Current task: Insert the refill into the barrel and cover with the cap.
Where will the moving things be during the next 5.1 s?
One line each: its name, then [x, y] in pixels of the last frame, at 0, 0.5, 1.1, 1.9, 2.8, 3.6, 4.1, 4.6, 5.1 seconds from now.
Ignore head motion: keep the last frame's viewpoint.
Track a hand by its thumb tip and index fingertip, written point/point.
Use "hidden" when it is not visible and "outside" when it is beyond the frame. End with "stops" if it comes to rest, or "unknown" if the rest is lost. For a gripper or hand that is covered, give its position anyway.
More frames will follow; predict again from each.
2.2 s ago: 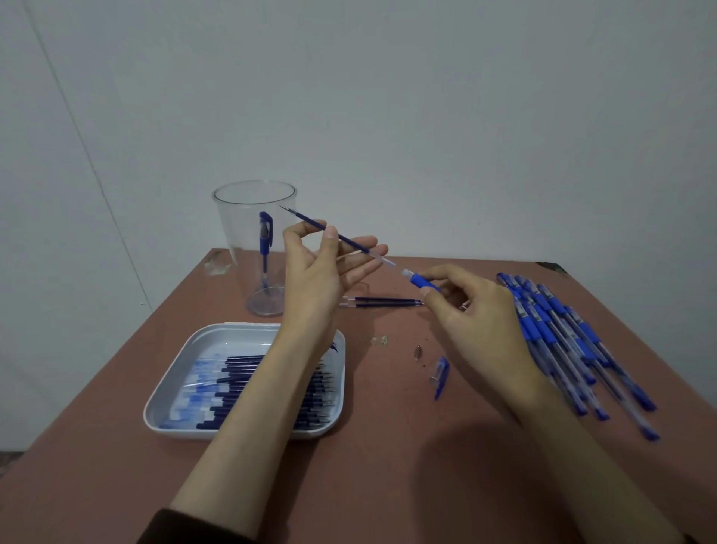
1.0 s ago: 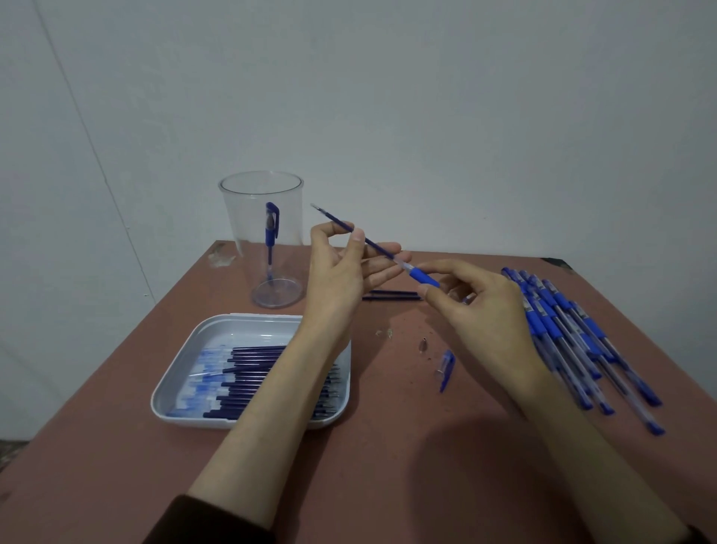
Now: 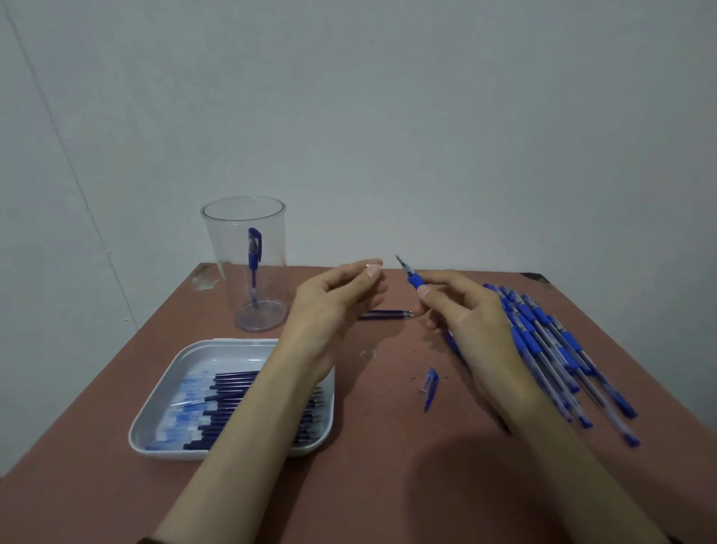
blue-grip pen barrel: [435, 305] [432, 307] [422, 318] [420, 322] [458, 310] [429, 316] [426, 316] [421, 313] [406, 310]
small metal pen tip: [371, 267] [386, 276] [391, 271] [389, 274] [434, 255] [389, 281] hidden hidden hidden
clear pen cap with blue clip: [429, 388] [429, 388] [429, 388] [429, 388] [429, 388] [356, 269] [384, 280] [385, 278] [378, 267]
left hand: [379, 273]/[385, 267] [388, 277]/[392, 272] [391, 268]/[394, 263] [390, 266]/[397, 262] [426, 318]/[422, 330] [347, 268]/[348, 250] [378, 279]/[380, 257] [383, 275]/[383, 250] [384, 270]/[382, 240]
right hand: [420, 288]/[409, 279] [413, 296]/[401, 285] [408, 294]/[390, 286] [402, 295]/[384, 289] [445, 281]/[428, 281] [407, 299]/[397, 296] [415, 303]/[395, 285] [412, 299]/[389, 284] [399, 299]/[384, 282]

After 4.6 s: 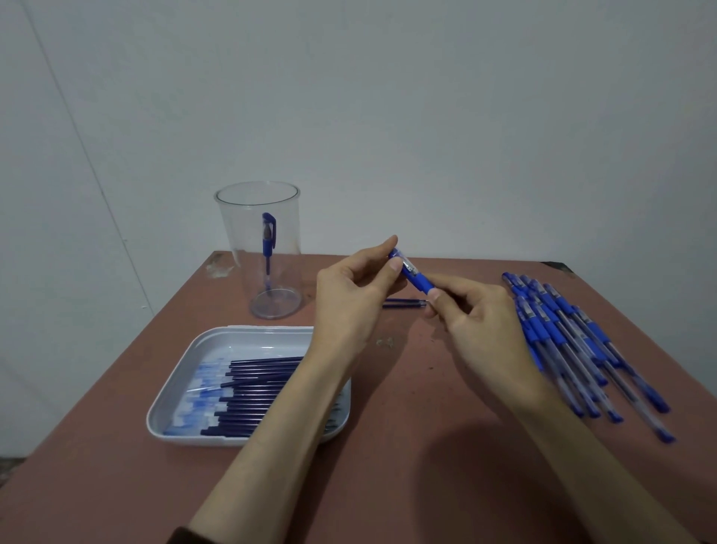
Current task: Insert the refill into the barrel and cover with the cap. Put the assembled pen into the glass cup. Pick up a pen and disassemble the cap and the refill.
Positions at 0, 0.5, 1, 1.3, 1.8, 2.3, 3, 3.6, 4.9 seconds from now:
blue-grip pen barrel: [441, 301] [426, 298] [228, 92] [240, 181] [256, 257] [259, 257] [263, 262] stops
clear pen cap with blue clip: [404, 264] [397, 253] [181, 13] [229, 132] [256, 218] [262, 214] [264, 220] stops
blue-grip pen barrel: hidden hidden hidden hidden hidden hidden [497, 335] [502, 314] [484, 321]
clear pen cap with blue clip: hidden hidden hidden hidden hidden hidden [473, 306] [471, 290] [412, 268]
left hand: [401, 261]/[402, 235] [403, 256]/[401, 225] [213, 55]/outside [237, 148]/[241, 115] [256, 192]/[280, 200] [258, 191]/[280, 199] [434, 291]/[445, 278] [440, 294]/[456, 282] [403, 257]/[412, 255]
right hand: [431, 287]/[408, 271] [418, 287]/[403, 268] [401, 292]/[384, 280] [381, 304]/[370, 305] [378, 307]/[368, 312] [381, 304]/[372, 313] [481, 302]/[485, 294] [499, 293]/[505, 308] [418, 291]/[420, 271]

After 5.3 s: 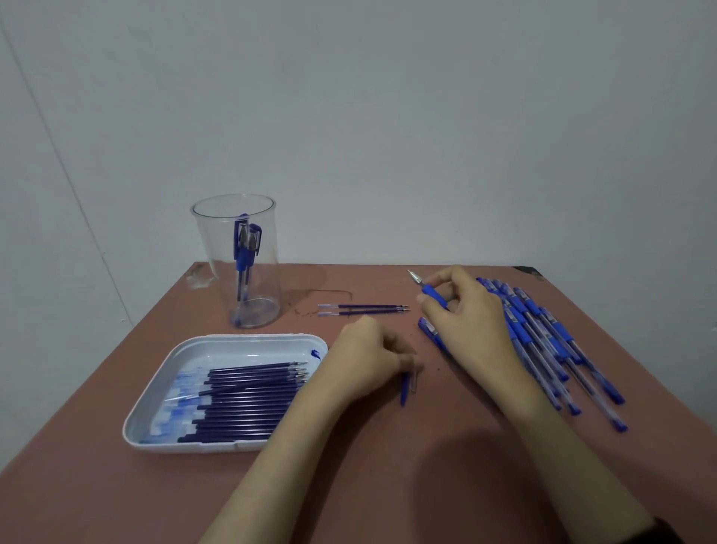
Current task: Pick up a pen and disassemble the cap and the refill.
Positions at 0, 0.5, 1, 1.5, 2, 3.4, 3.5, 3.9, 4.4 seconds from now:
blue-grip pen barrel: [454, 314] [433, 329] [423, 326] [429, 314] [423, 319] [420, 322] [419, 323] [424, 318] [448, 305]
small metal pen tip: [414, 277] [399, 272] [384, 278] [398, 263] [345, 254] [397, 356] stops
blue ink refill: hidden hidden hidden hidden [390, 291] [374, 290] [376, 291] [343, 257] [373, 253]
left hand: [419, 355]/[420, 362] [395, 279]/[413, 277] [396, 272]/[395, 280] [383, 275]/[378, 248] [349, 258]/[346, 244] [343, 254]/[347, 261] [355, 261]/[351, 261] [341, 248]/[340, 230] [368, 253]/[371, 250]
right hand: [421, 292]/[424, 288] [409, 288]/[391, 297] [394, 292]/[378, 301] [410, 280]/[395, 284] [397, 297]/[390, 300] [390, 302]/[382, 301] [389, 303]/[381, 303] [394, 299]/[387, 300] [423, 280]/[417, 281]

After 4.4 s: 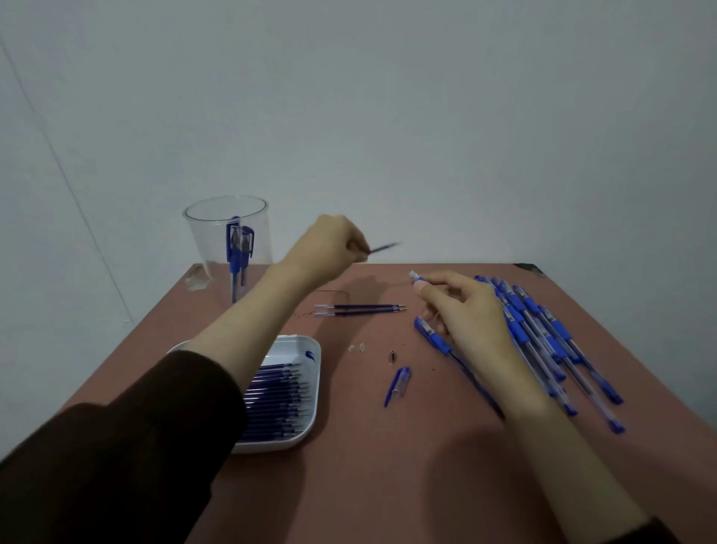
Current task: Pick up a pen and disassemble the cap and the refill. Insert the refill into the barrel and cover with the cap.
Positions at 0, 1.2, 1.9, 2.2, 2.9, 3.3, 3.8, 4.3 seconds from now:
blue-grip pen barrel: [441, 305] [401, 323] [371, 342] [388, 328] [428, 304] stops
blue ink refill: [367, 252] [350, 305] stops
blue ink refill: hidden hidden [258, 365] [293, 281] [329, 245] [332, 250] [331, 251] [346, 260]
left hand: [362, 253]/[366, 249] [336, 298]/[347, 299] [245, 348]/[264, 353] [282, 289]/[304, 275] [320, 232]/[312, 225] [325, 237]/[319, 231] [325, 239]/[318, 232] [338, 246]/[331, 239]
right hand: [417, 279]/[410, 281] [376, 318]/[361, 308] [348, 340]/[335, 326] [366, 323]/[351, 309] [404, 296]/[393, 291] [402, 295]/[391, 287] [400, 297]/[390, 283] [393, 302]/[388, 283]

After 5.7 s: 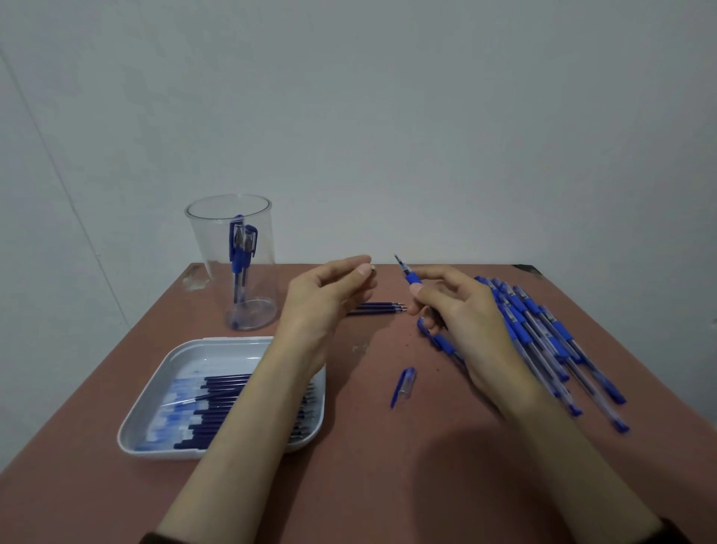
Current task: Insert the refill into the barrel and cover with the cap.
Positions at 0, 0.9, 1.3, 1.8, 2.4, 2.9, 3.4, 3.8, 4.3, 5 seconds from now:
blue-grip pen barrel: [434, 306] [426, 317] [419, 322] [419, 323] [419, 312] [418, 324] [416, 312] [419, 324] [456, 313] [422, 318]
clear pen cap with blue clip: [403, 386] [403, 386] [403, 386] [403, 386] [403, 386] [403, 386] [403, 386] [403, 386] [401, 385] [358, 257]
small metal pen tip: [369, 266] [384, 276] [390, 267] [388, 270] [382, 263] [391, 259] [381, 264] [388, 270] [436, 252] [384, 273]
left hand: [370, 272]/[373, 264] [387, 276]/[380, 254] [391, 263]/[388, 252] [393, 264]/[418, 269] [394, 259]/[408, 265] [394, 259]/[415, 250] [393, 260]/[405, 262] [391, 260]/[412, 260] [435, 337]/[425, 345] [341, 256]/[343, 250]
right hand: [410, 285]/[405, 274] [401, 295]/[390, 291] [399, 290]/[378, 291] [399, 288]/[381, 296] [400, 286]/[385, 276] [403, 285]/[375, 292] [395, 286]/[384, 276] [397, 288]/[376, 293] [442, 272]/[426, 275] [396, 290]/[390, 290]

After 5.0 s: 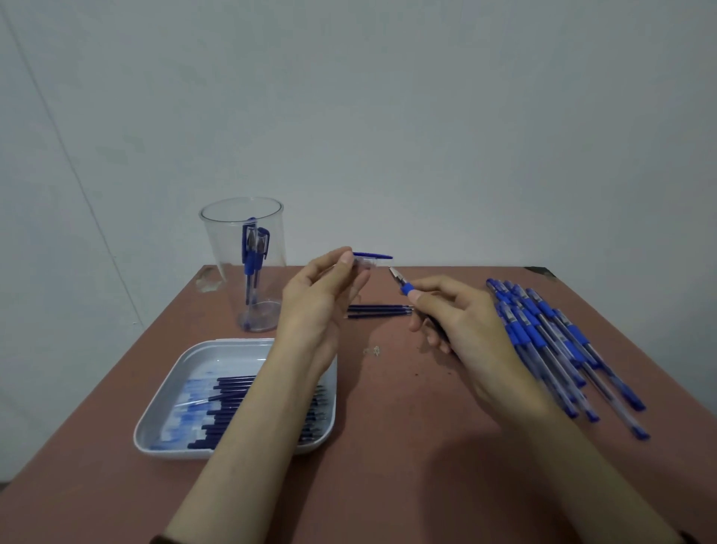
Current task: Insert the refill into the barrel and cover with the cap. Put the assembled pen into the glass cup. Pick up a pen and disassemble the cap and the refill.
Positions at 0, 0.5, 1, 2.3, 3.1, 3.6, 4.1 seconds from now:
blue-grip pen barrel: [434, 321] [433, 316] [438, 313] [239, 254] [240, 276] stops
clear pen cap with blue clip: [369, 259] [396, 275] [397, 280] [238, 205] [243, 241] stops
capped blue gel pen: [480, 371] [480, 371] [480, 371] [480, 371] [480, 371] [480, 366] [453, 322]
left hand: [352, 258]/[354, 252] [379, 264]/[380, 255] [384, 269]/[385, 262] [239, 195]/[249, 192] [244, 172]/[260, 177] [405, 292]/[415, 280] [378, 271]/[391, 265]
right hand: [408, 293]/[402, 292] [407, 294]/[401, 288] [418, 297]/[427, 239] [353, 355]/[341, 347] [370, 338]/[360, 333] [439, 321]/[455, 333] [404, 295]/[400, 291]

